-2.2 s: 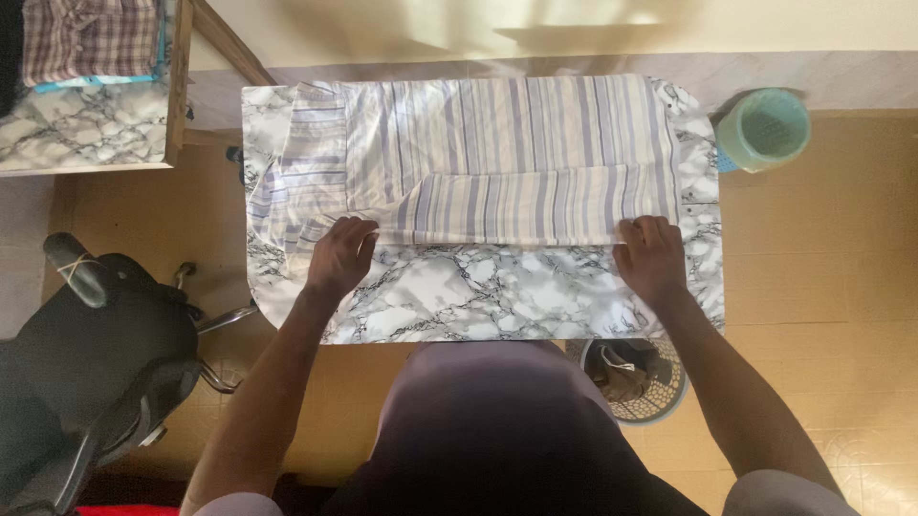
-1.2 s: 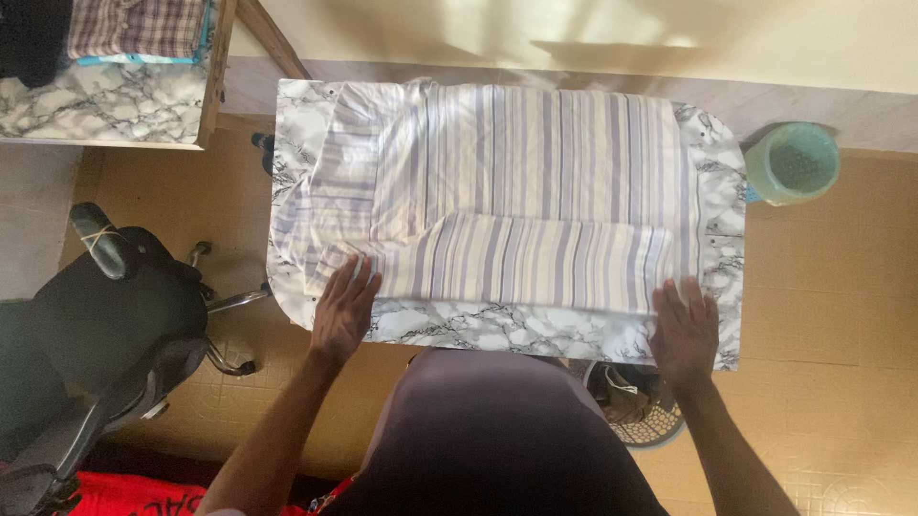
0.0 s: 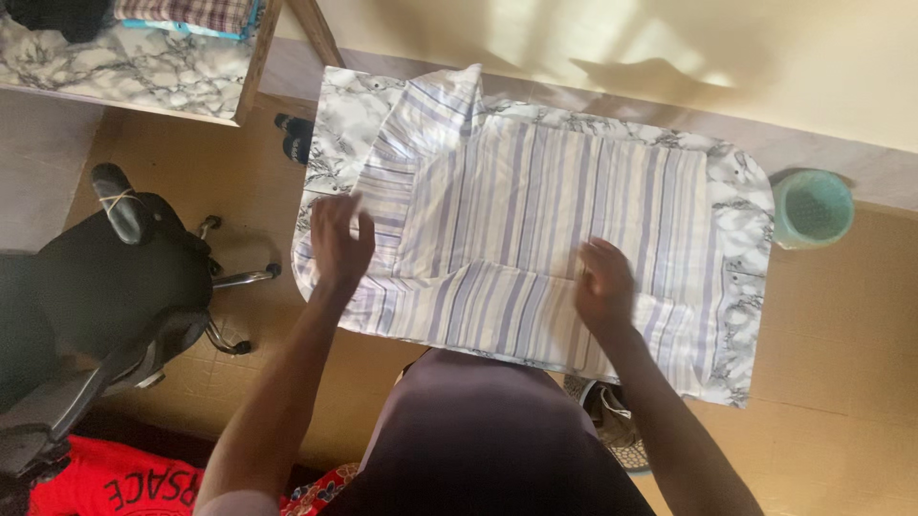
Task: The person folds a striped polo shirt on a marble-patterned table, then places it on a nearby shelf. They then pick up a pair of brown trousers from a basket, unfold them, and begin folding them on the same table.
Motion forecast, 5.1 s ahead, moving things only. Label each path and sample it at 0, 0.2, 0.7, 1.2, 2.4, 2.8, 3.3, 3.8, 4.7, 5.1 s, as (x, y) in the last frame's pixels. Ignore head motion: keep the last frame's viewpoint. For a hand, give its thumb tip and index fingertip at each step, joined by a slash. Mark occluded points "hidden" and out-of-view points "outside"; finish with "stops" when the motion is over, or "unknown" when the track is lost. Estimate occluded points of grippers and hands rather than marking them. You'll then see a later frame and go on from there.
white and lavender striped shirt: (514, 244) (514, 244) (510, 220) (493, 218) (494, 235) (499, 237) (500, 231) (489, 233) (498, 226) (500, 224)
left hand: (361, 212)/(358, 199) (353, 156)/(346, 142) (381, 82)/(380, 83) (375, 81)/(372, 91) (353, 170)/(361, 172) (363, 153)/(364, 159) (366, 144)/(369, 151) (364, 144)/(359, 139) (388, 148)/(388, 148) (370, 154)/(377, 159)
right hand: (592, 266)/(580, 247) (519, 199)/(511, 183) (477, 83)/(472, 81) (470, 85)/(467, 87) (482, 140)/(484, 131) (488, 136)/(492, 129) (466, 108)/(478, 109) (464, 111)/(477, 109) (427, 155)/(415, 150) (422, 207)/(423, 193)

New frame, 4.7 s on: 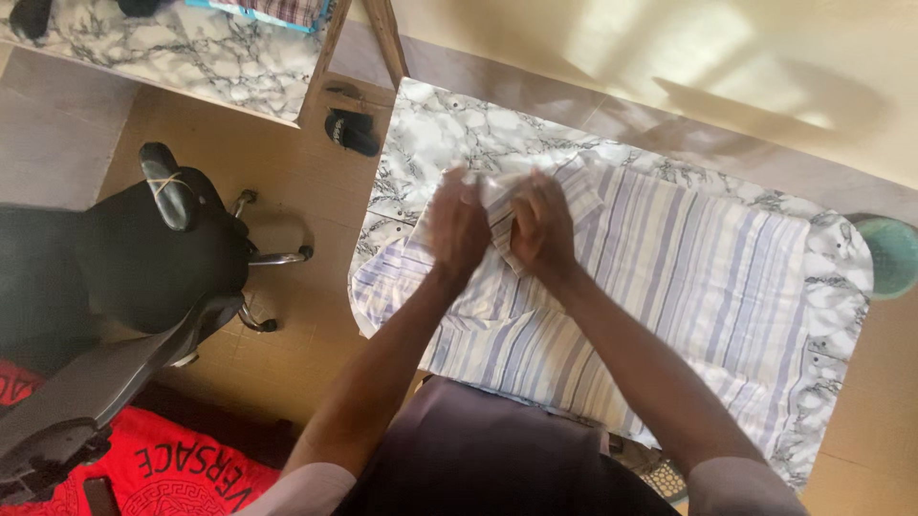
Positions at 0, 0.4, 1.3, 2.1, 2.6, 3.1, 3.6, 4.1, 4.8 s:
left hand: (476, 186)/(472, 183) (455, 189)/(460, 194) (484, 184)/(481, 179) (496, 207)/(498, 173) (526, 258)/(501, 177) (514, 211)/(509, 171) (510, 222)/(477, 161) (546, 203)/(533, 158) (589, 227)/(584, 163)
right hand: (521, 202)/(511, 197) (510, 257)/(514, 244) (523, 222)/(527, 201) (506, 214)/(506, 177) (539, 202)/(563, 158) (519, 208)/(524, 168) (520, 213)/(533, 170) (580, 197)/(588, 156) (697, 226)/(726, 190)

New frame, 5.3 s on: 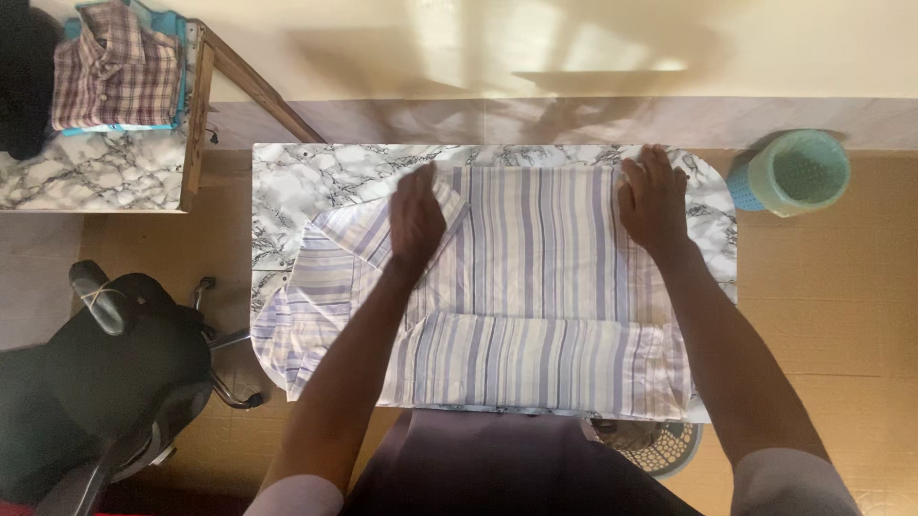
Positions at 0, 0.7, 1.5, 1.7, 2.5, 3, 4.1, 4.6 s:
white and lavender striped shirt: (491, 290) (487, 285) (483, 335) (481, 335) (483, 333) (471, 334) (455, 315) (471, 334)
left hand: (428, 191)/(432, 164) (426, 180)/(421, 165) (430, 316)/(435, 308) (425, 311)/(431, 303) (426, 314)/(435, 307) (312, 275)/(331, 286) (353, 248)/(356, 239) (438, 295)/(400, 245)
right hand: (627, 183)/(627, 164) (630, 179)/(627, 170) (656, 300)/(649, 292) (657, 300)/(652, 294) (656, 319)/(648, 314) (486, 305)/(480, 294) (432, 270)/(417, 254) (454, 278)/(453, 241)

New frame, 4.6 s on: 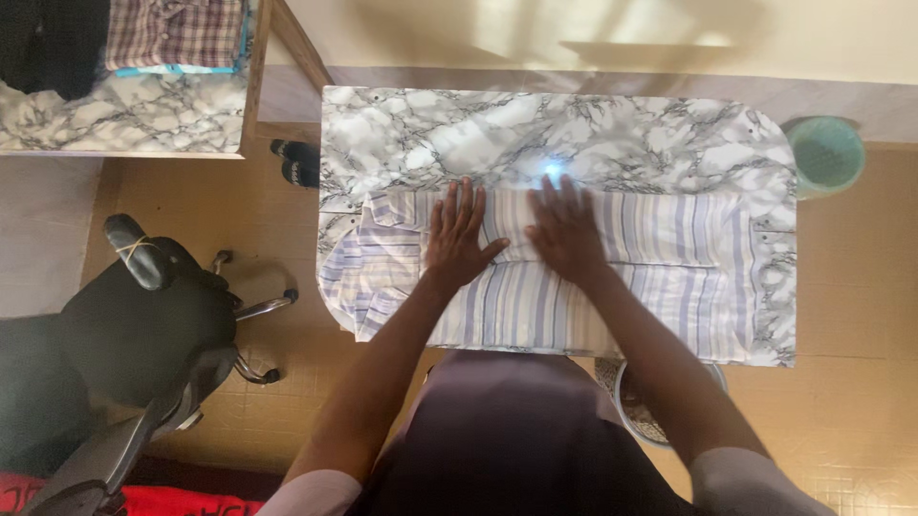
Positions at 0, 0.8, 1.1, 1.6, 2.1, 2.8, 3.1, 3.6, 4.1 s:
left hand: (509, 244)/(479, 187) (537, 228)/(529, 192) (566, 262)/(536, 204) (585, 244)/(573, 208) (608, 276)/(589, 215) (614, 273)/(600, 226) (614, 271)/(604, 224) (608, 267)/(602, 223) (549, 255)/(533, 206)
right hand: (530, 228)/(535, 190) (572, 233)/(572, 204) (624, 233)/(646, 197) (636, 229)/(651, 198) (689, 228)/(728, 197) (627, 251)/(653, 218) (681, 243)/(716, 214) (605, 254)/(619, 221) (603, 258)/(619, 224)

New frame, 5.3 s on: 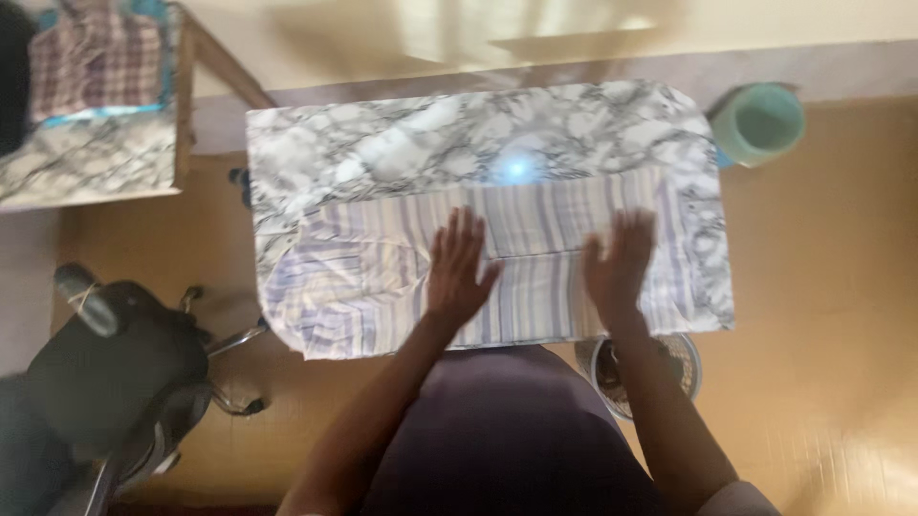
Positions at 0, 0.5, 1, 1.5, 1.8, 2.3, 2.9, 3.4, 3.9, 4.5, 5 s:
white and lavender striped shirt: (485, 265) (485, 265) (513, 239) (516, 236) (522, 231) (504, 236) (484, 245) (484, 245) (476, 240) stops
left hand: (501, 263)/(478, 217) (600, 212)/(612, 184) (606, 179)/(618, 160) (615, 165)/(627, 160) (620, 162)/(623, 157) (567, 157)/(571, 154) (534, 163)/(546, 162) (526, 162)/(547, 158) (593, 202)/(607, 174) (597, 201)/(605, 173) (614, 205)/(605, 156)
right hand: (593, 236)/(623, 208) (683, 307)/(698, 313) (649, 300)/(662, 294) (652, 292)/(663, 280) (660, 292)/(664, 283) (611, 302)/(612, 278) (573, 306)/(568, 288) (559, 316)/(562, 293) (590, 240)/(602, 204) (584, 234)/(599, 199) (580, 250)/(621, 219)

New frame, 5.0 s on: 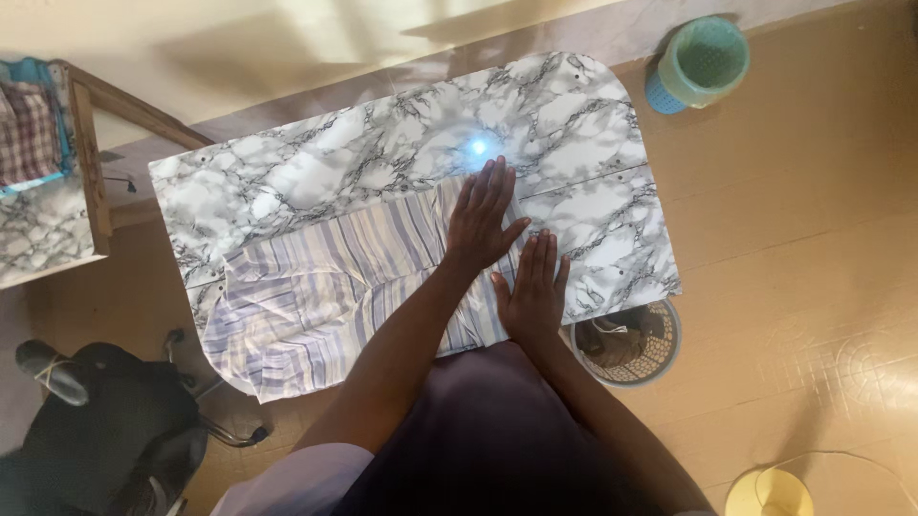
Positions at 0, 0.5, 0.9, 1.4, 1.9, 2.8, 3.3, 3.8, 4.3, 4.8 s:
white and lavender striped shirt: (376, 282) (376, 282) (359, 300) (339, 312) (281, 329) (242, 317) (233, 339) stops
left hand: (529, 220)/(510, 169) (512, 209)/(487, 159) (443, 270)/(446, 256) (439, 282)/(440, 265) (384, 278)/(391, 264) (320, 249)/(312, 250) (372, 281)/(345, 245) (355, 246)/(340, 211) (350, 258)/(303, 223) (347, 324)/(333, 289)
right hand: (496, 274)/(535, 236) (507, 268)/(538, 238) (513, 264)/(529, 263) (496, 273)/(505, 269) (415, 288)/(424, 268) (357, 289)/(351, 276) (375, 270)/(377, 232) (361, 250)/(353, 214) (382, 249)/(384, 206) (362, 322)/(359, 283)

